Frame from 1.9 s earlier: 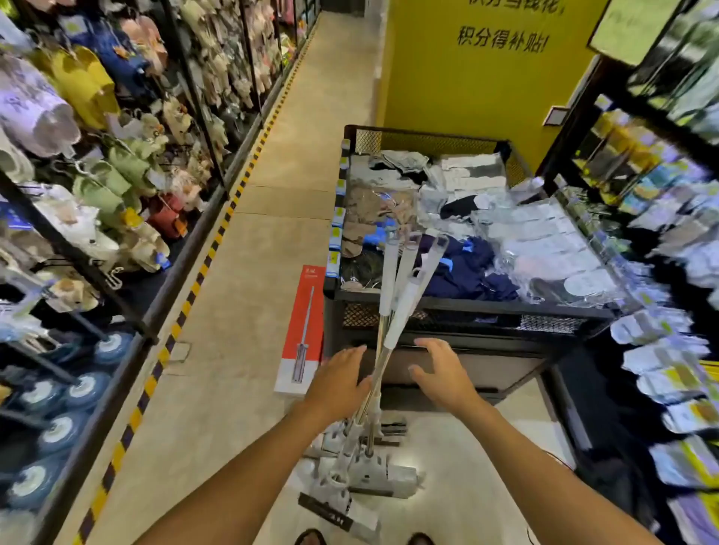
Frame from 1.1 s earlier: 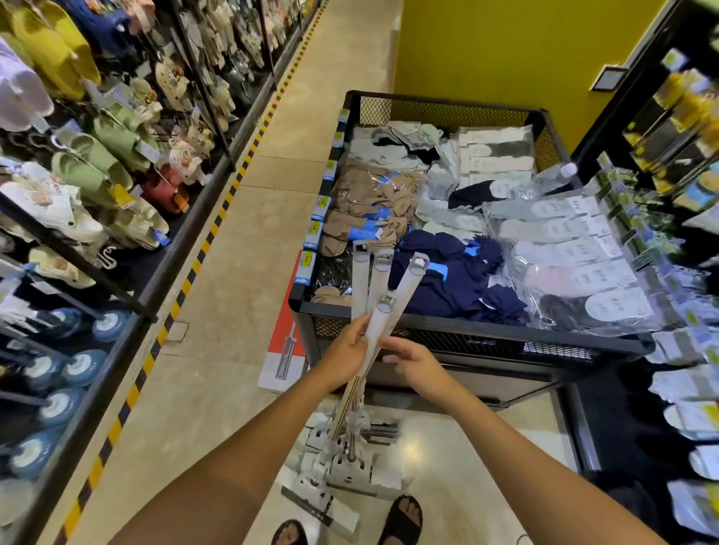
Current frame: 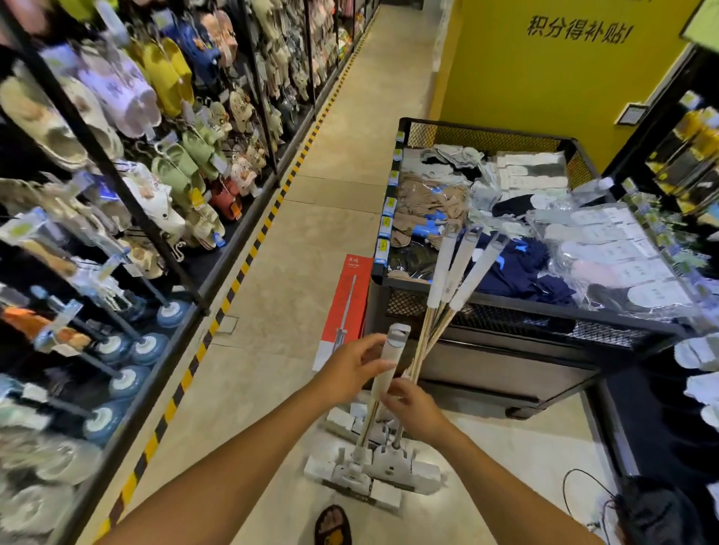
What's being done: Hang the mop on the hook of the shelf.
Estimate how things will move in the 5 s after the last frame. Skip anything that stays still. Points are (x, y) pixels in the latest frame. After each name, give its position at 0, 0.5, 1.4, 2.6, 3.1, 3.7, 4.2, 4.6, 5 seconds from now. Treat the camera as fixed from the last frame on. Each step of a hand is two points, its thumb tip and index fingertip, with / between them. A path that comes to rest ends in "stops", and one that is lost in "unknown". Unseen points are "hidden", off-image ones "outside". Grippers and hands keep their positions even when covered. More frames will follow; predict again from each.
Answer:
white sponge mop with steel pole: (373, 407) (367, 508) outside hidden hidden hidden hidden hidden hidden
left hand: (393, 362)/(397, 344) (361, 448)/(357, 414) unknown
right hand: (379, 394)/(378, 392) (362, 471)/(359, 474) outside unknown

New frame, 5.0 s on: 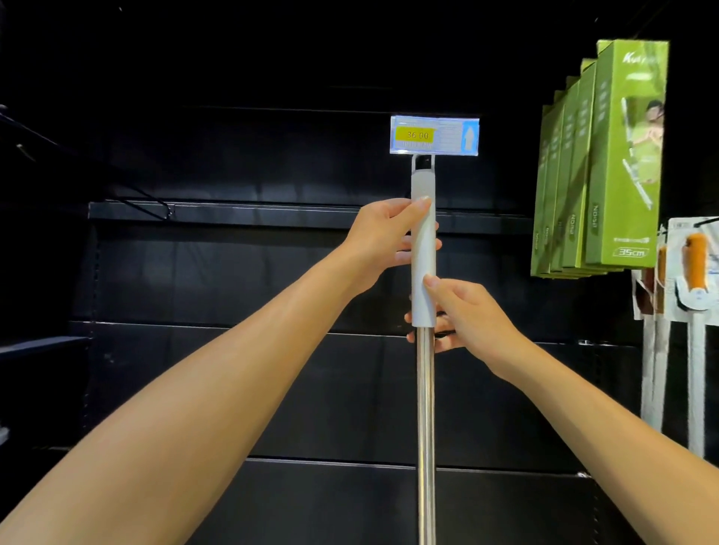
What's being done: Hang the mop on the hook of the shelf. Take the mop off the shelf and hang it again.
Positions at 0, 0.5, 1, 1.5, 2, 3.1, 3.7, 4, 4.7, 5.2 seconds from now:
white sponge mop with steel pole: (426, 410) (400, 395) (394, 373) (395, 377) (390, 393) (396, 459) (396, 459) hidden hidden hidden
left hand: (425, 200)/(430, 209) (409, 230)/(413, 241) (399, 250)/(404, 252) (397, 256)/(398, 258) (395, 283)/(389, 273) outside unknown
right hand: (425, 278)/(411, 298) (407, 292)/(394, 309) (399, 296)/(388, 307) (396, 299)/(389, 310) (394, 310)/(389, 312) outside unknown

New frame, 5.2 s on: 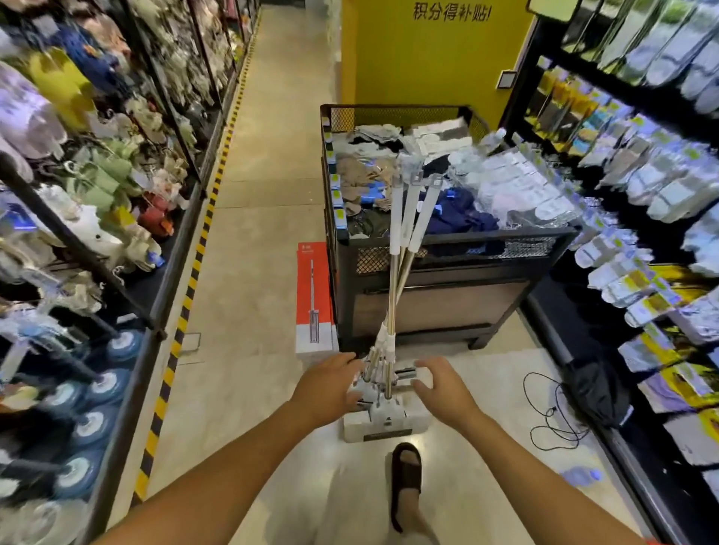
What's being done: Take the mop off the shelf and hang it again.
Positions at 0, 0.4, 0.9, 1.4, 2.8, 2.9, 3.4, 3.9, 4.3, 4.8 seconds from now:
white sponge mop with steel pole: (391, 315) (391, 315) (387, 305) (391, 301) (405, 277) (405, 277) (404, 277) (405, 280) (408, 283) (415, 295)
white sponge mop with steel pole: (399, 292) (399, 292) (399, 292) (399, 292) (396, 293) (397, 293) (398, 297) (401, 312) (404, 314) (399, 285)
white sponge mop with steel pole: (394, 292) (394, 292) (394, 292) (394, 292) (363, 297) stops
left hand: (363, 393)/(365, 361) (391, 289)/(384, 269) (399, 208)/(394, 202) (397, 212)/(395, 205) (381, 220)/(368, 203) (384, 215)/(371, 202) (398, 242)/(394, 236) (405, 243)/(400, 232) (409, 246)/(402, 241) (426, 272)/(415, 264)
right hand: (411, 382)/(414, 367) (422, 287)/(417, 278) (428, 263)/(426, 252) (424, 263)/(421, 254) (407, 246)/(411, 239) (408, 248)/(411, 242) (412, 255)/(415, 249) (421, 266)/(424, 258) (419, 270)/(419, 261) (409, 242)/(411, 237)

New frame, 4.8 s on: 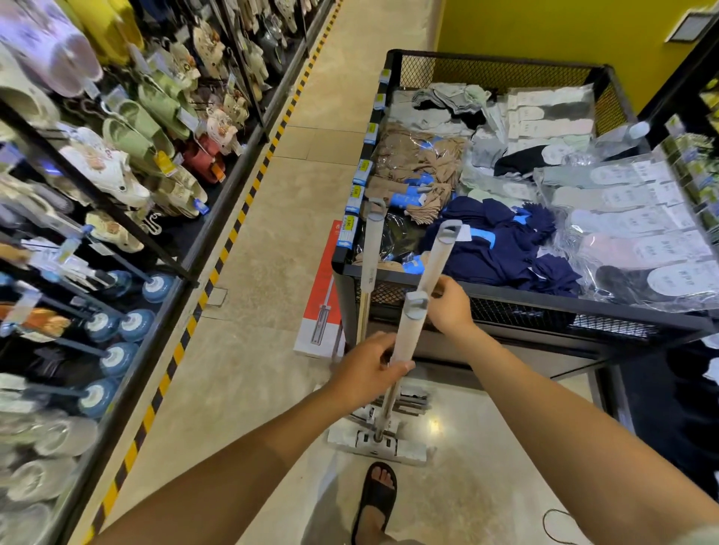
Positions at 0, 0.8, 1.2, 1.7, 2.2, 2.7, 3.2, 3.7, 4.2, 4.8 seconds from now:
white sponge mop with steel pole: (394, 382) (383, 445) (363, 521) (354, 532) (354, 513) (352, 517) outside outside hidden hidden
white sponge mop with steel pole: (418, 315) (411, 342) (410, 363) (415, 349) (415, 322) (417, 318) (417, 318) (417, 318) hidden hidden
left hand: (413, 362)/(408, 339) (403, 455)/(404, 420) (390, 542)/(390, 502) (375, 529)/(370, 492) (359, 500)/(354, 470) (357, 500)/(347, 473) outside outside unknown
right hand: (417, 295)/(425, 285) (408, 324)/(427, 307) (402, 353)/(412, 359) (414, 326)/(422, 336) (424, 300)/(440, 278) (430, 340)/(453, 310) outside/(325, 526) outside unknown

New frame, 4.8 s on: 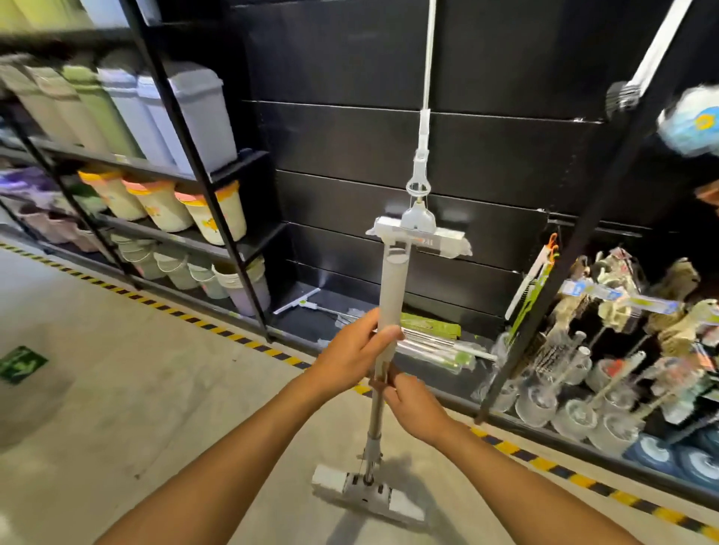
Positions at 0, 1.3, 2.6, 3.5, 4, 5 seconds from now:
white sponge mop with steel pole: (379, 393) (375, 80) (396, 23) (409, 31) (415, 36) (412, 76)
left hand: (399, 326)/(400, 330) outside outside outside outside (426, 49)/(425, 26)
right hand: (376, 382)/(374, 384) (375, 59)/(376, 81) outside/(400, 6) outside/(415, 15) outside/(426, 12) (445, 84)/(456, 78)

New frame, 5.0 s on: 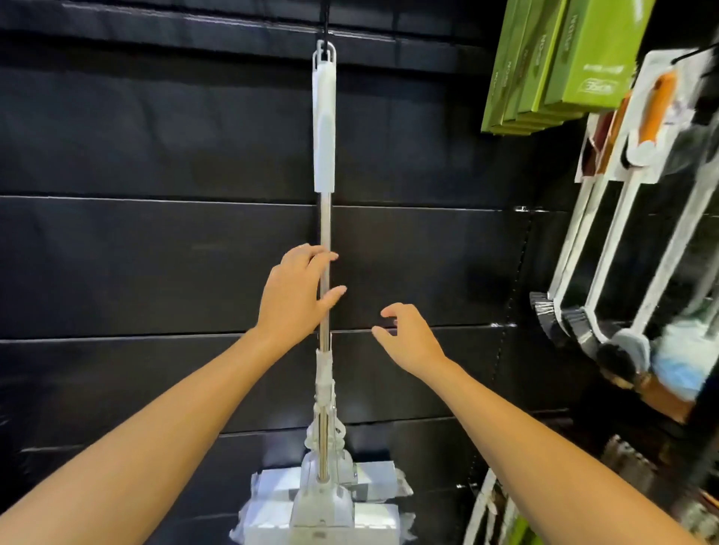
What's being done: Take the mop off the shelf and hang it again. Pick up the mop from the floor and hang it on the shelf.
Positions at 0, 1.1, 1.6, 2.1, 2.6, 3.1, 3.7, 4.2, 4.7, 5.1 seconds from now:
left hand: (342, 289)/(331, 257) outside outside outside outside outside unknown
right hand: (373, 327)/(381, 313) outside unknown

